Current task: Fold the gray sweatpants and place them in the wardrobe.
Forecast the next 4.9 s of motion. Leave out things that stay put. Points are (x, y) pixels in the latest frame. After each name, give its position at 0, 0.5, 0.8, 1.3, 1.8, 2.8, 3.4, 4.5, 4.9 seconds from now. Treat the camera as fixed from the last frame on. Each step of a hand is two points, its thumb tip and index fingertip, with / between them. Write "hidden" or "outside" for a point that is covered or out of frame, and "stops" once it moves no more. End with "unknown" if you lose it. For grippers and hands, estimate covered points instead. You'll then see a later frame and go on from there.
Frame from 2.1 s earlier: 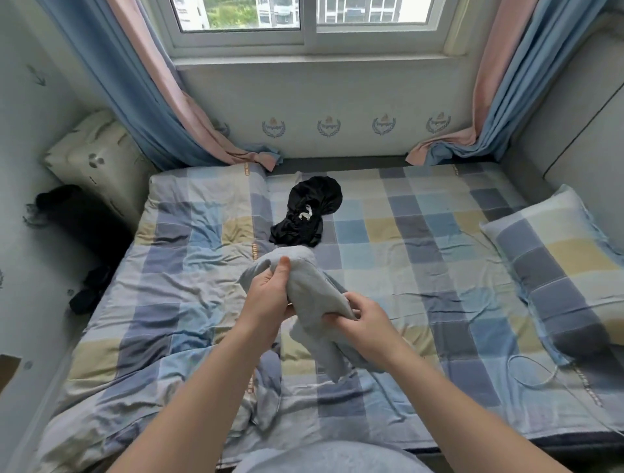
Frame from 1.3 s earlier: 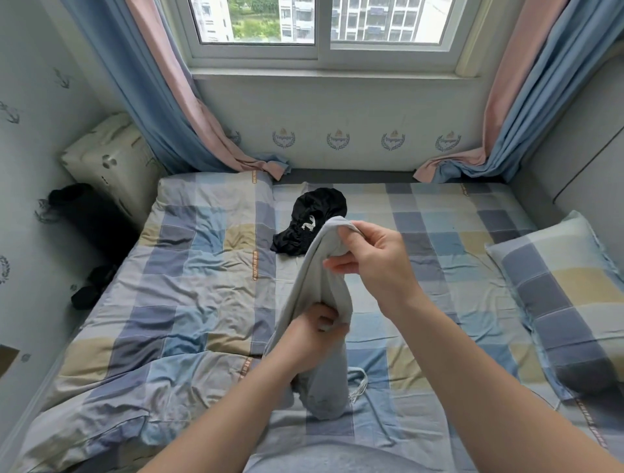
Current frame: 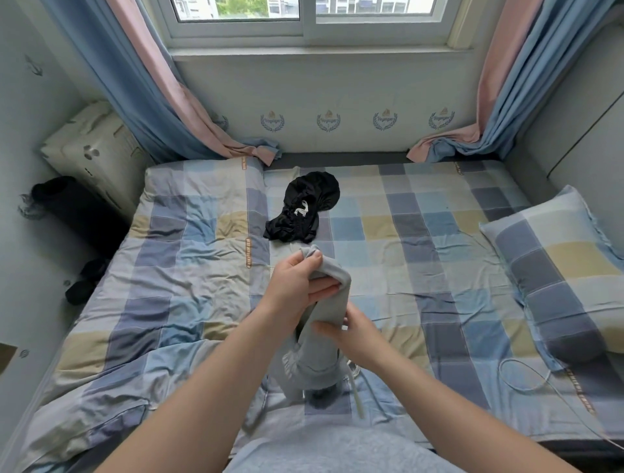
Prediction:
gray drawstring sweat shorts: (320, 336) (330, 328) (355, 330) (334, 338) (289, 362) (318, 350) (319, 368) (318, 344) (314, 316)
left hand: (320, 254)/(329, 259) (334, 295)/(328, 276) (348, 343)/(346, 319) (309, 297)/(310, 304) (310, 293)/(310, 296) (218, 330)/(225, 324) (190, 347)/(193, 347) (226, 301)/(227, 307) (218, 280)/(225, 287)
right hand: (314, 324)/(316, 300) (355, 301)/(349, 309) (352, 270)/(345, 282) (391, 305)/(387, 303) (328, 313)/(323, 313) (428, 328)/(413, 326) (440, 328)/(431, 330) (405, 302)/(411, 310) (412, 277)/(421, 290)

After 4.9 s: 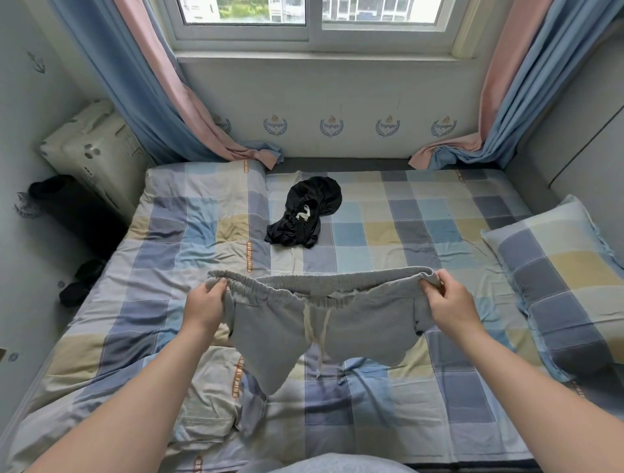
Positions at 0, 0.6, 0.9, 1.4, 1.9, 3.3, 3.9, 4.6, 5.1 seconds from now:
gray drawstring sweat shorts: (322, 320) (331, 320) (339, 313) (325, 308) (338, 322) (307, 368) (304, 379) (306, 371) (306, 372)
left hand: (222, 281)/(230, 289) (303, 267)/(316, 264) (344, 301)/(348, 257) (316, 267)/(327, 243) (304, 275)/(313, 256) (276, 454)/(281, 444) (276, 424)/(275, 420) (281, 351)/(269, 345) (288, 368)/(268, 371)
right hand: (424, 281)/(432, 295) (361, 268)/(350, 268) (338, 264)/(339, 271) (374, 251)/(391, 227) (363, 275)/(357, 266) (343, 467)/(330, 445) (327, 422)/(325, 420) (326, 352)/(337, 343) (318, 369)/(341, 370)

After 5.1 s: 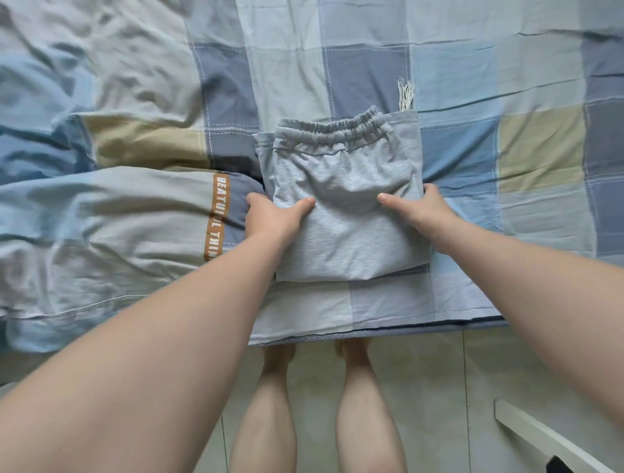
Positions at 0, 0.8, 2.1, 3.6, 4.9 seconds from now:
gray drawstring sweat shorts: (346, 200) outside hidden hidden outside
left hand: (311, 195)/(269, 202) (290, 358)/(291, 346) unknown
right hand: (375, 194)/(406, 189) (469, 411)/(441, 396) unknown

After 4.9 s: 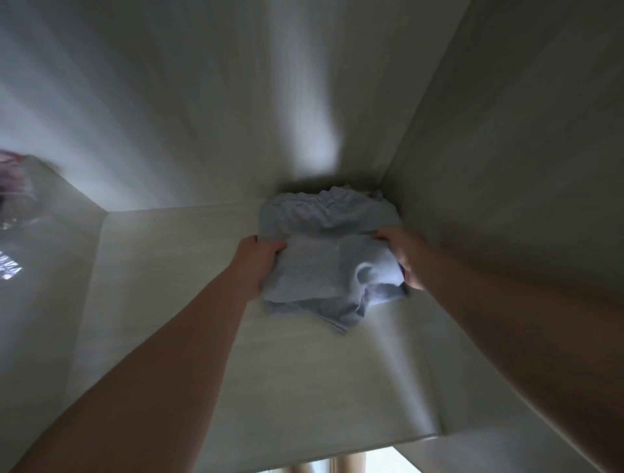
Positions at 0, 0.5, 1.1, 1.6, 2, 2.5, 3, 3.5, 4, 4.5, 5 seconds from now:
gray drawstring sweat shorts: (330, 261) (332, 146) (334, 282) (331, 272) (333, 259) (328, 243) (328, 244) (337, 245) (337, 245) (337, 245) hidden
left hand: (286, 247)/(280, 249) (262, 122)/(264, 115) (297, 279)/(271, 271) (305, 242)/(289, 239) (291, 210)/(279, 215) (300, 217)/(272, 193) (310, 265)/(299, 235) (301, 428)/(280, 380) outside unknown
right hand: (368, 234)/(372, 243) (403, 123)/(390, 129) (366, 274)/(382, 277) (361, 247)/(368, 231) (374, 217)/(383, 216) (356, 217)/(383, 187) (342, 254)/(355, 223) (347, 400)/(359, 348) outside outside unknown

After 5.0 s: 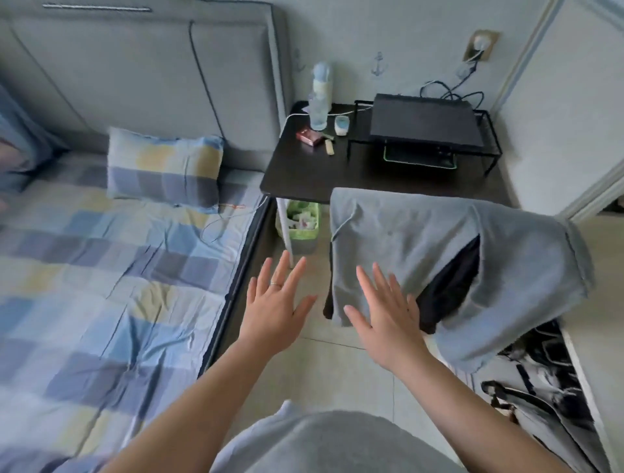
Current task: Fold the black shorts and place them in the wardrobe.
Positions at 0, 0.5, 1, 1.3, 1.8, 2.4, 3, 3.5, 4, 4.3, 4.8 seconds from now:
left hand: (314, 292)/(303, 256) (39, 338)/(20, 308) outside outside outside outside outside outside outside outside outside
right hand: (348, 302)/(360, 264) (86, 325)/(92, 284) outside outside outside outside outside outside outside outside outside

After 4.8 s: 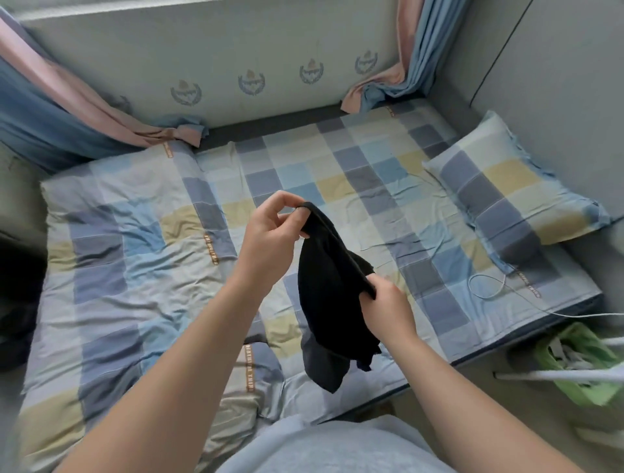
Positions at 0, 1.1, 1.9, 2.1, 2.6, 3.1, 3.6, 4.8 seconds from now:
black shorts with white drawstring: (331, 297) (371, 314) (352, 307) (357, 298) (416, 294) (393, 268) (360, 308) (409, 268)
left hand: (302, 212)/(309, 216) (344, 279)/(357, 276) (399, 222)/(415, 221) (355, 214)/(372, 212) (406, 273)/(390, 258) (403, 263)/(422, 264) (348, 244)/(347, 253) (436, 301)/(415, 283)
right hand: (367, 291)/(363, 301) (383, 242)/(374, 228) (378, 305)/(370, 306) (401, 291)/(403, 302) (414, 248)/(418, 261) (442, 208)/(426, 208) (430, 292)/(392, 256) (450, 207)/(438, 206)

